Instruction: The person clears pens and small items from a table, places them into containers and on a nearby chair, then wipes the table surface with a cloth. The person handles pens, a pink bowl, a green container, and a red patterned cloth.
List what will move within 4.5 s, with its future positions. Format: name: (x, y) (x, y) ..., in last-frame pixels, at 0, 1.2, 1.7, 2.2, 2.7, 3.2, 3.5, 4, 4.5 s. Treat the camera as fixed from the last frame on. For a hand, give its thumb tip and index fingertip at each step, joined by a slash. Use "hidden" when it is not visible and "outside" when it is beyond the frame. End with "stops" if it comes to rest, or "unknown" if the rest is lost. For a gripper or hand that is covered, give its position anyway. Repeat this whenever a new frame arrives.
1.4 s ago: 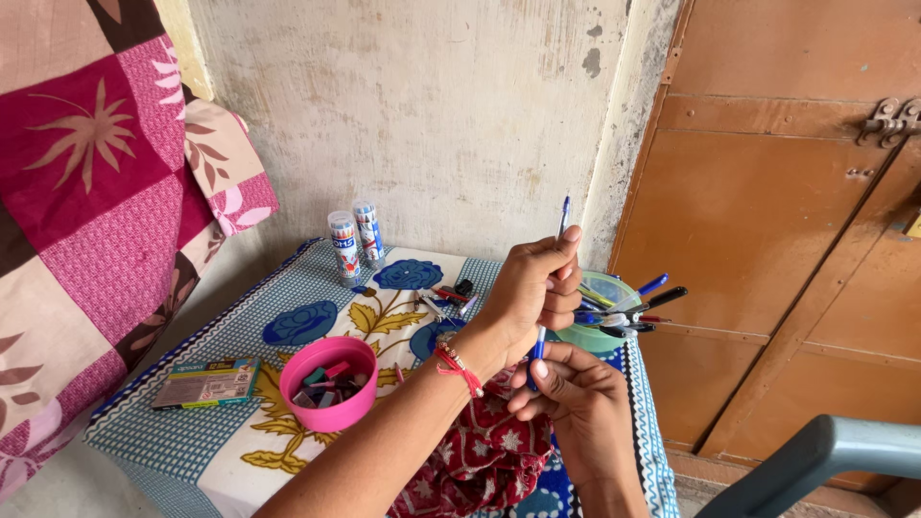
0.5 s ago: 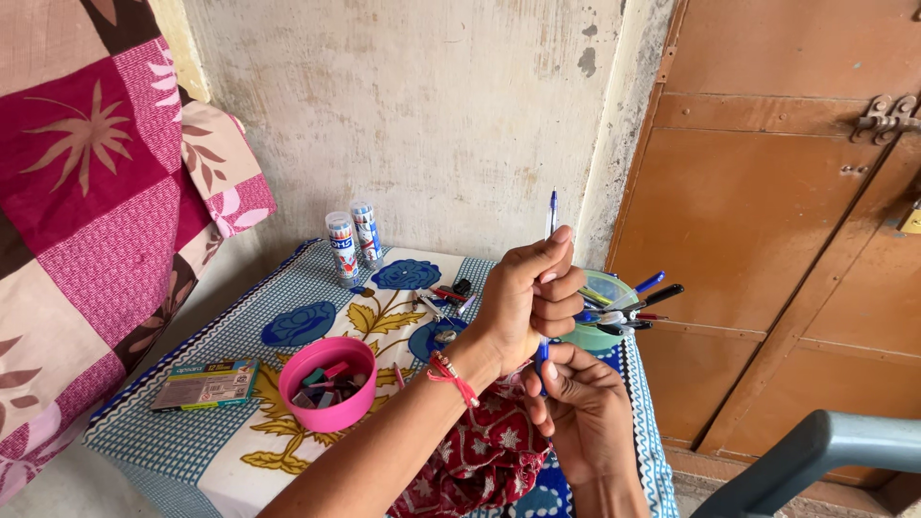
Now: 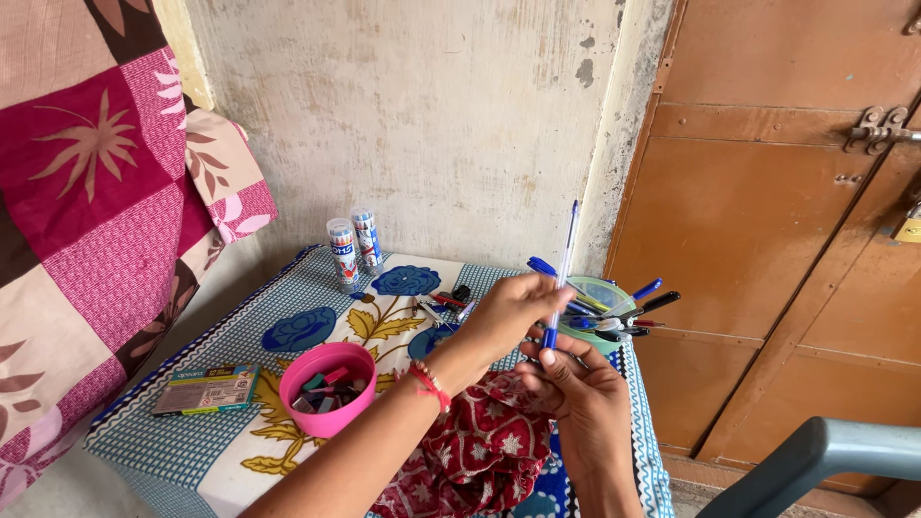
blue pen cap: hidden hidden hidden hidden (570, 306) (544, 310) (537, 320) (524, 338) (511, 357)
left hand: (564, 293)/(563, 311) (528, 277)/(521, 286) (538, 287)/(542, 287) (563, 297)/(577, 286) (558, 303)/(559, 299) (549, 326)/(529, 310) (522, 368)/(508, 364) (503, 403)/(485, 358) (508, 385)/(502, 326)
right hand: (552, 354)/(546, 338) (640, 352)/(633, 349) (640, 354)/(635, 349) (629, 356)/(628, 350) (592, 367)/(599, 356) (539, 391)/(532, 369) (559, 380)/(562, 360) (536, 400)/(537, 366) (533, 393)/(523, 333)

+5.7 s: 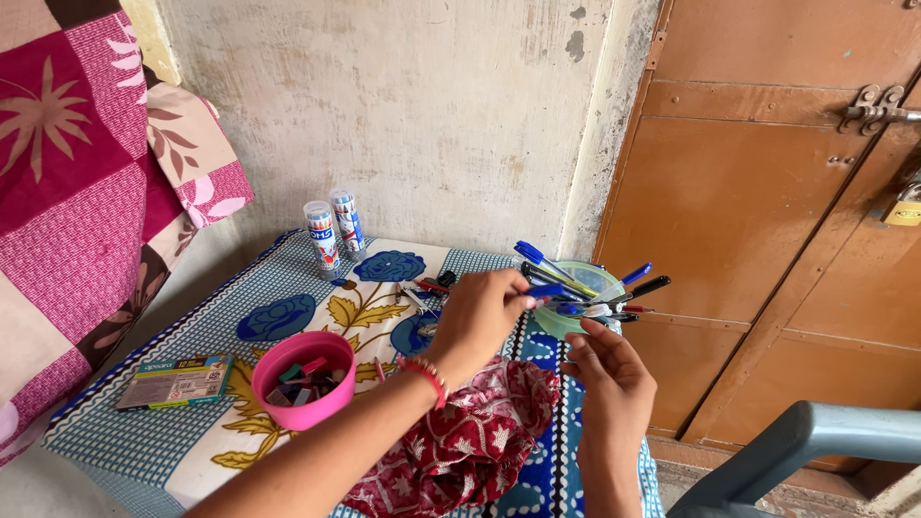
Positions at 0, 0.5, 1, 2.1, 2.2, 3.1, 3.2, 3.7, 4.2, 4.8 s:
blue pen cap: (544, 291) (566, 297) hidden hidden hidden hidden hidden hidden hidden hidden
red patterned cloth: (468, 439) (468, 439) (468, 439) (427, 423) (426, 421) (414, 429) (409, 421) (398, 436) (384, 432) (400, 437)
metal drawing compass: (417, 301) (417, 301) hidden hidden (437, 289) (407, 332) (412, 330) hidden hidden (313, 335)
left hand: (529, 300)/(528, 299) (561, 271)/(555, 272) (433, 283)/(446, 279) (422, 296)/(423, 299) (440, 295)/(445, 281) (403, 327)/(412, 309) (412, 332)/(425, 313) (431, 333)/(439, 322) (432, 361)/(455, 330) (325, 308)/(334, 292)
right hand: (580, 340)/(583, 323) (601, 342)/(600, 331) (496, 358)/(516, 329) (481, 393)/(477, 347) (484, 378)/(491, 330) (496, 389)/(487, 336) (474, 367)/(478, 321) (444, 389)/(450, 363) (449, 380)/(447, 350) (468, 380)/(476, 350)

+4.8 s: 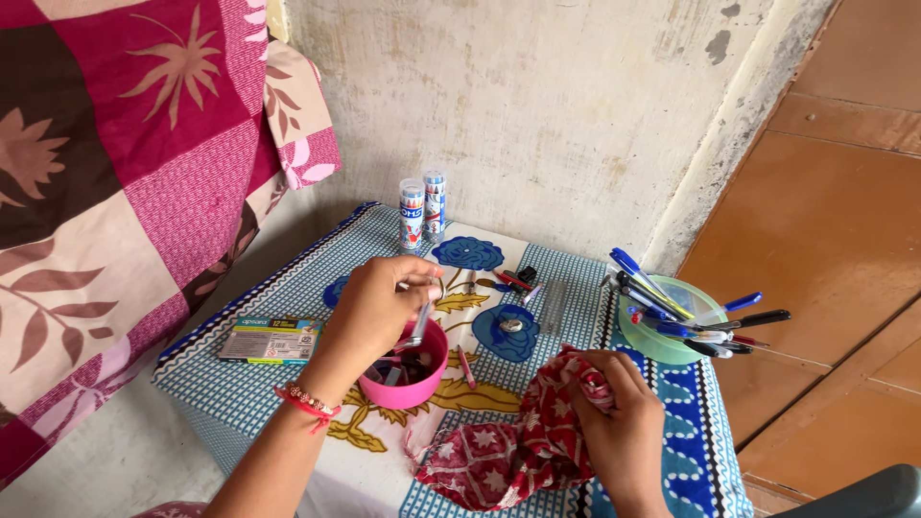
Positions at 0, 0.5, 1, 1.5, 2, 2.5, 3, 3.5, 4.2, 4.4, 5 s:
red patterned cloth: (525, 439) (529, 438) (540, 434) (542, 433) (543, 431) (557, 435) (539, 440) (514, 444) (522, 432) (530, 427) (535, 423)
metal drawing compass: (422, 317) (416, 348) (408, 350) (400, 352) (393, 354) stops
small round silver object: (509, 325) (509, 325) (509, 325) (509, 325) (519, 334) (531, 345) (547, 360) (528, 370) hidden hidden hidden
left hand: (433, 291)/(440, 275) (412, 304)/(412, 296) (406, 331)/(405, 341) (437, 297)/(445, 305) (514, 312)/(515, 314) (588, 349)/(593, 343) (573, 369)/(575, 370) (533, 382)/(538, 367) (450, 307)/(451, 290) (491, 293)/(493, 284) (497, 268)/(499, 271)
right hand: (569, 386)/(581, 357) (581, 375)/(601, 356) (603, 366)/(624, 345) (607, 365)/(627, 343) (601, 368)/(621, 352) (581, 382)/(607, 341) (571, 380)/(577, 362) (543, 386)/(551, 350) (576, 369)/(592, 348) (581, 364)/(603, 347) (550, 411)/(597, 341)

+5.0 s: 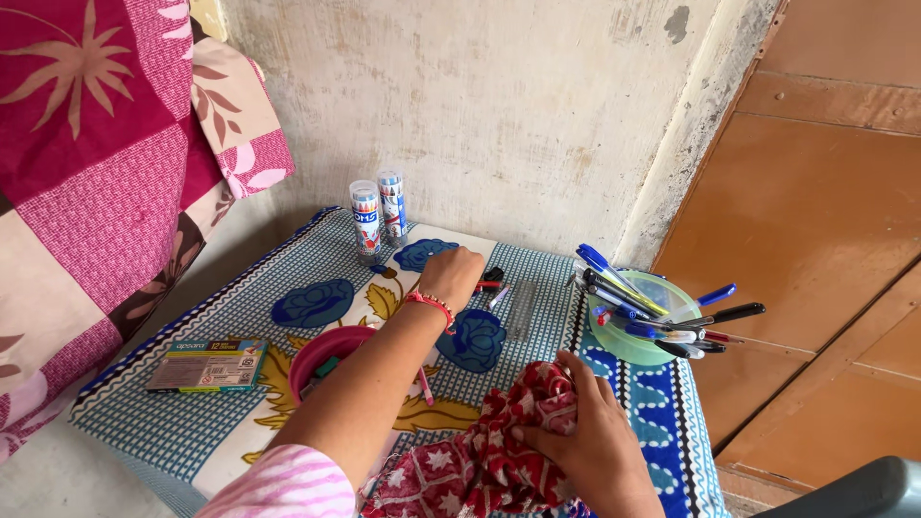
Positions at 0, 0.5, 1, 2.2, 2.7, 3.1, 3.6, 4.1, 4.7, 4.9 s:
red patterned cloth: (497, 446) (501, 441) (515, 448) (499, 459) (507, 453) (508, 449) (526, 441) (511, 449) (479, 455) (482, 456)
short red pencil: (488, 285) (499, 285) hidden (435, 344) hidden hidden hidden hidden hidden hidden
clear plastic ruler: (521, 309) (521, 309) (521, 309) (521, 309) (521, 309) (521, 309) (532, 311) (545, 313) (550, 331) (522, 330)
left hand: (463, 272)/(466, 275) (483, 288)/(475, 288) (519, 368)/(548, 359) (409, 360)/(413, 350) (323, 331)/(320, 342) (469, 324)/(469, 317) (525, 320)/(514, 313) (530, 339)/(523, 337) (472, 399)/(514, 376) (499, 387)/(526, 383)
right hand: (514, 430)/(565, 349) (533, 408)/(586, 353) (570, 377)/(582, 335) (559, 389)/(577, 346) (579, 389)/(593, 352) (585, 399)/(593, 358) (587, 397)/(596, 357) (578, 372)/(580, 341) (531, 421)/(516, 332) (537, 411)/(535, 327)

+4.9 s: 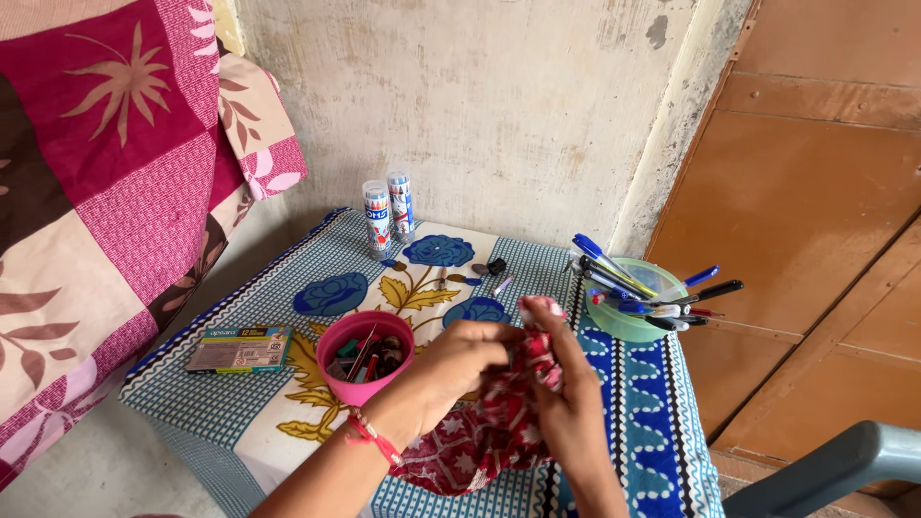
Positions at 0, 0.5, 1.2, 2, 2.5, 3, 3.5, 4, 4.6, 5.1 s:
red patterned cloth: (489, 414) (483, 410) (493, 421) (492, 421) (492, 421) (496, 419) (510, 411) (517, 410) (508, 431) (531, 416)
clear plastic ruler: (521, 307) (458, 306) (367, 305) (403, 317) hidden hidden hidden hidden hidden hidden
short lavender pen piece: hidden hidden hidden hidden hidden hidden hidden (539, 285) (549, 335) (514, 322)
left hand: (502, 359)/(526, 355) (493, 332)/(512, 337) (350, 274)/(353, 266) (401, 286)/(410, 294) (440, 321)/(459, 332) (470, 280)/(467, 286) (519, 268)/(519, 273) (543, 286)/(534, 299) (556, 343)/(539, 368) (535, 344)/(548, 362)
right hand: (536, 376)/(533, 302) (489, 383)/(513, 301) (547, 375)/(554, 321) (548, 374)/(555, 322) (546, 372)/(554, 324) (547, 364)/(569, 317) (552, 361)/(568, 328) (563, 348)/(579, 328) (553, 362)/(561, 323) (565, 351)/(584, 310)

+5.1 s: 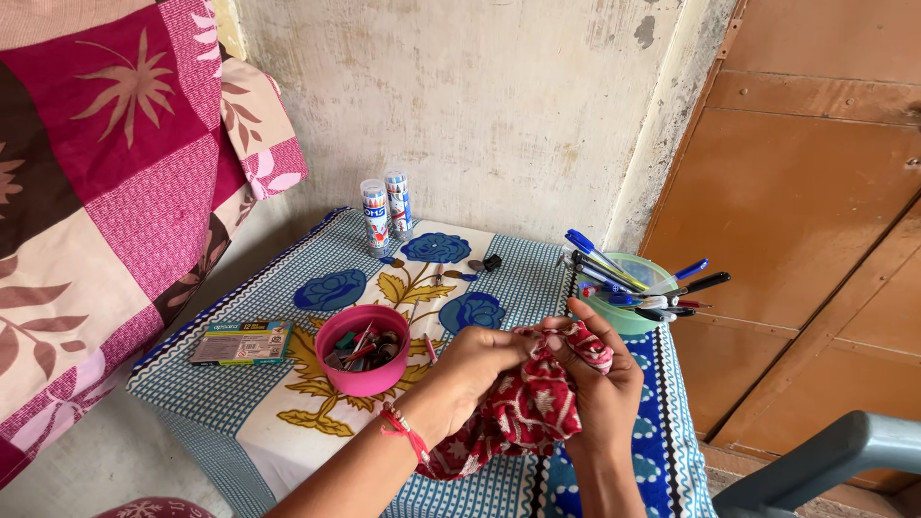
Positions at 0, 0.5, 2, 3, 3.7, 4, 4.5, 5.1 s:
red patterned cloth: (521, 403) (513, 407) (494, 411) (518, 399) (510, 404) stops
short lavender pen piece: (506, 313) (469, 299) hidden hidden hidden hidden hidden hidden
thin pink crayon: (430, 350) (430, 350) hidden (531, 319) (511, 309) (446, 286) hidden hidden
left hand: (525, 334)/(539, 352) (452, 315)/(454, 300) (445, 362)/(445, 370) (531, 331)/(543, 312) (495, 294)/(498, 291) (432, 275)/(436, 263) (379, 287)/(386, 269) (439, 267)/(432, 258)
right hand: (554, 340)/(573, 301) (564, 340)/(584, 304) (528, 377)/(544, 330) (545, 354)/(549, 337) (550, 355)/(552, 334) (549, 356)/(550, 335) (562, 348)/(566, 330) (563, 345)/(568, 325)

